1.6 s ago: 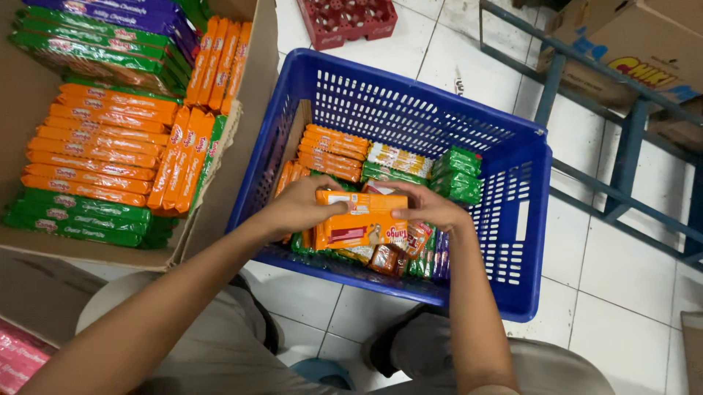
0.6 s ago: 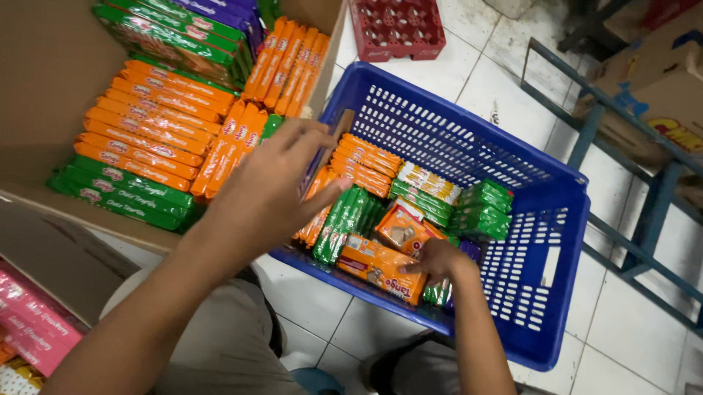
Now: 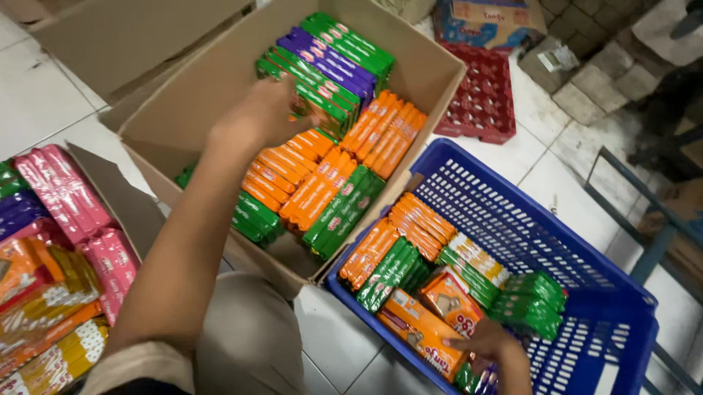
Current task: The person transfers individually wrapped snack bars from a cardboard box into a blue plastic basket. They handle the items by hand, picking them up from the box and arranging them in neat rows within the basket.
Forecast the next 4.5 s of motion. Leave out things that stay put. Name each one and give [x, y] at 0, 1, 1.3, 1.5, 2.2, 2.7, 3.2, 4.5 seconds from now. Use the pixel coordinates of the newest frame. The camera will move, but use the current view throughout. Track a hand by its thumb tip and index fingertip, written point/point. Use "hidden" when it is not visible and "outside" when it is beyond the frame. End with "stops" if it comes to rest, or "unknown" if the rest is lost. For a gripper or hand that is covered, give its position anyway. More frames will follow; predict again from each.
green Tango wafer pack bundle: [310, 90] [318, 91] [438, 62] [544, 156] [503, 293] [426, 234] [383, 256] [525, 326]
purple Tango wafer pack bundle: [330, 64] [330, 64] [330, 64] [330, 64] [330, 64] [330, 64] [330, 64] [474, 169]
left hand: [321, 129]/[299, 106] [335, 124]/[345, 73] [411, 131]/[391, 44] [505, 199]/[447, 90] [480, 281]/[454, 254] [462, 284]/[463, 242] [404, 152]/[398, 120] [550, 217]/[505, 115]
right hand: [443, 350]/[477, 371] [485, 291]/[484, 327] [502, 285]/[498, 304] [527, 287]/[522, 294] [482, 302]/[485, 273] [414, 300]/[427, 285] [393, 279]/[401, 273] [499, 253]/[489, 249]

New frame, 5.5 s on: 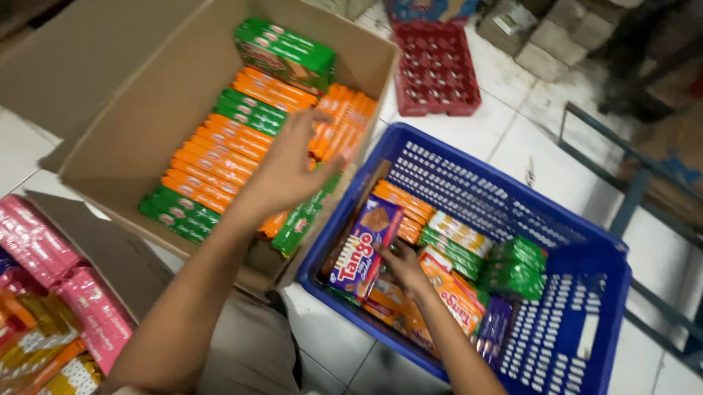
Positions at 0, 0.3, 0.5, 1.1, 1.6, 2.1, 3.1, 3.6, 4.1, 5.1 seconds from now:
purple Tango wafer pack bundle: [366, 247] [359, 249] [359, 250] [362, 248] [362, 248] [362, 248] [362, 248] [362, 248] [368, 236] [423, 237]
green Tango wafer pack bundle: [286, 55] [279, 46] [280, 49] [334, 9] [515, 230] [479, 219] [405, 193] [406, 190] stops
left hand: [345, 163]/[335, 127] [307, 88]/[296, 52] [309, 81]/[314, 48] [347, 43]/[307, 6] [465, 214]/[445, 214] [448, 277]/[420, 257] [415, 346]/[413, 302] [407, 317]/[409, 266] [369, 245]/[379, 217] [412, 293]/[439, 239]
right hand: [370, 250]/[379, 246] [371, 251]/[394, 278] [397, 231]/[401, 251] [422, 225]/[426, 230] [447, 306]/[458, 248] [468, 230]/[486, 230] [407, 214]/[409, 183] [420, 211]/[405, 184] [403, 222]/[412, 220] [442, 253]/[427, 221]

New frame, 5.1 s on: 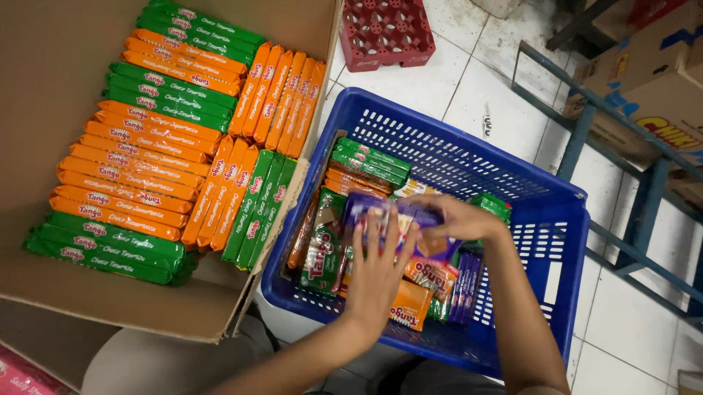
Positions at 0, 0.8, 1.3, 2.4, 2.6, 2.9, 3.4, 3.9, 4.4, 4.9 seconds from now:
orange Tango wafer pack bundle: [428, 272] [428, 272] [428, 272] [434, 225] [457, 213] [437, 212] [412, 241] [446, 200] [449, 195] [447, 193]
purple Tango wafer pack bundle: [398, 227] [349, 182] [359, 184] [365, 185] stops
left hand: [391, 287]/[416, 230] [376, 324]/[380, 280] [377, 321]/[378, 280] [400, 301]/[387, 252] [454, 286]/[422, 218] [432, 260]/[417, 214] [407, 270]/[415, 231] [392, 297]/[379, 251] [397, 307]/[380, 253] [393, 313]/[380, 259]
right hand: [419, 243]/[399, 206] [359, 209]/[364, 177] [374, 216]/[391, 188] [449, 261]/[457, 231] [456, 243]/[458, 221] [491, 231]/[479, 208] [434, 275]/[433, 233] [446, 226]/[459, 201] [452, 216]/[464, 193] [453, 215]/[461, 191]

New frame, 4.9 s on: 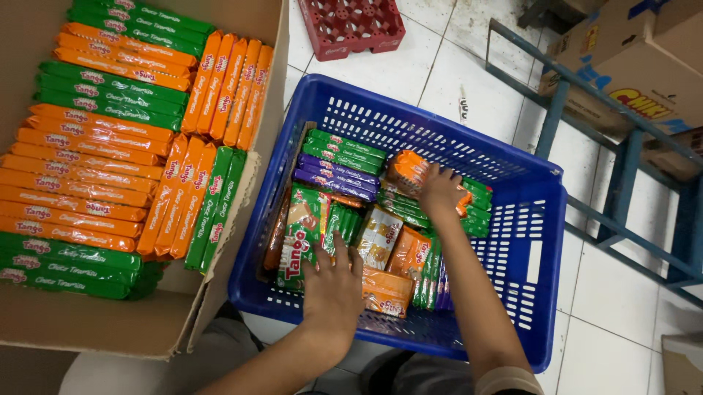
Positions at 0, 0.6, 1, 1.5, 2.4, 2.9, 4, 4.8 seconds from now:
orange Tango wafer pack bundle: [410, 253] [410, 253] [410, 253] [410, 253] [411, 256] [425, 258] [392, 230] [424, 235]
left hand: [370, 309]/[353, 255] [370, 316]/[355, 262] [369, 317]/[353, 261] [367, 318]/[352, 261] [369, 322]/[355, 267] [363, 311]/[352, 264] [400, 219]/[367, 217] [385, 261]/[397, 220]
right hand: [428, 202]/[435, 177] [414, 190]/[426, 174] [424, 200]/[421, 177] [418, 197]/[423, 172] [413, 270]/[419, 247] [431, 274]/[438, 247] [474, 256]/[497, 202] [453, 267]/[452, 222]

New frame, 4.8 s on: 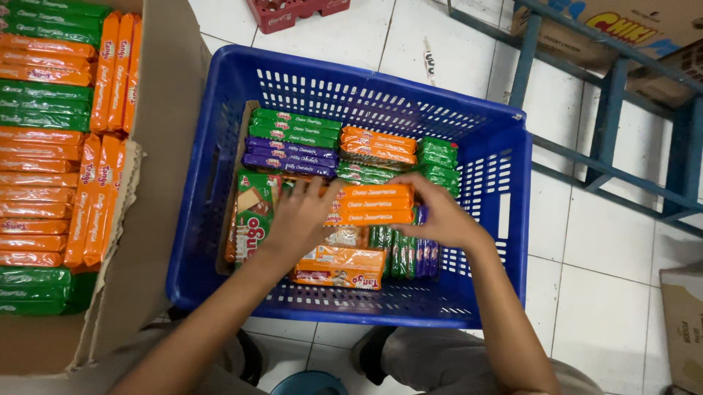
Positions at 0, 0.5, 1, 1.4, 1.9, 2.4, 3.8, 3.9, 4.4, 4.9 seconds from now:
orange Tango wafer pack bundle: [341, 267] [341, 267] [341, 267] [341, 267] [341, 267] [331, 270] [360, 241] [353, 251] [437, 240] [440, 241]
orange Tango wafer pack bundle: [368, 205] [379, 188] [380, 172] stops
left hand: [333, 238]/[337, 193] [343, 264]/[336, 206] [328, 304]/[313, 249] [324, 311]/[318, 256] [322, 312]/[304, 263] [292, 277]/[270, 229] [348, 241]/[359, 229] [354, 250]/[363, 242] [337, 269]/[335, 217] [332, 277]/[321, 230]
right hand: [394, 236]/[387, 188] [386, 221]/[387, 185] [387, 187]/[382, 162] [383, 184]/[368, 161] [352, 214]/[363, 191] [342, 287]/[348, 253] [386, 270]/[390, 230] [370, 286]/[373, 235] [422, 247]/[456, 241] [430, 241]/[465, 216]

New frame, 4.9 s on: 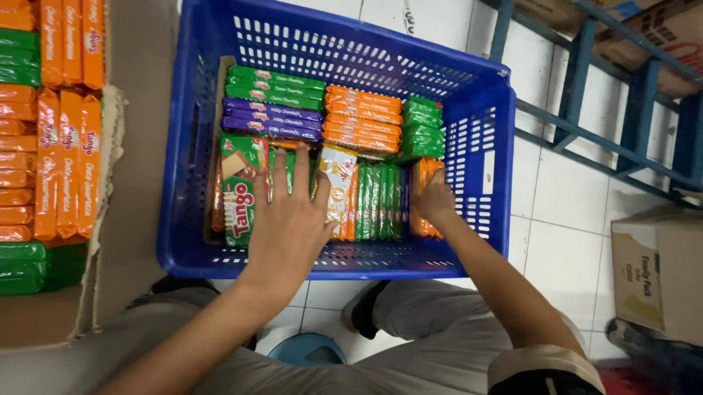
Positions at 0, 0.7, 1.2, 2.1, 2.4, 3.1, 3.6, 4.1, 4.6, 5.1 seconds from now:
yellow and white wafer pack bundle: [337, 192] [337, 192] [329, 185] [294, 195] [289, 194] [296, 199] [300, 201] [320, 203] [322, 177] [304, 197]
left hand: [333, 230]/[320, 182] [318, 235]/[295, 187] [309, 231]/[282, 185] [281, 212]/[240, 165] [277, 210]/[233, 162] [274, 206]/[228, 159] [280, 210]/[237, 161] [320, 174]/[290, 173] [331, 181]/[313, 179] [283, 181]/[240, 145]
right hand: [415, 200]/[448, 174] [400, 202]/[440, 174] [315, 203]/[332, 211] [287, 216]/[311, 213] [283, 216]/[306, 200] [285, 213]/[316, 195] [296, 219]/[319, 186] [352, 211]/[332, 211] [361, 162]/[347, 165] [301, 216]/[329, 189]

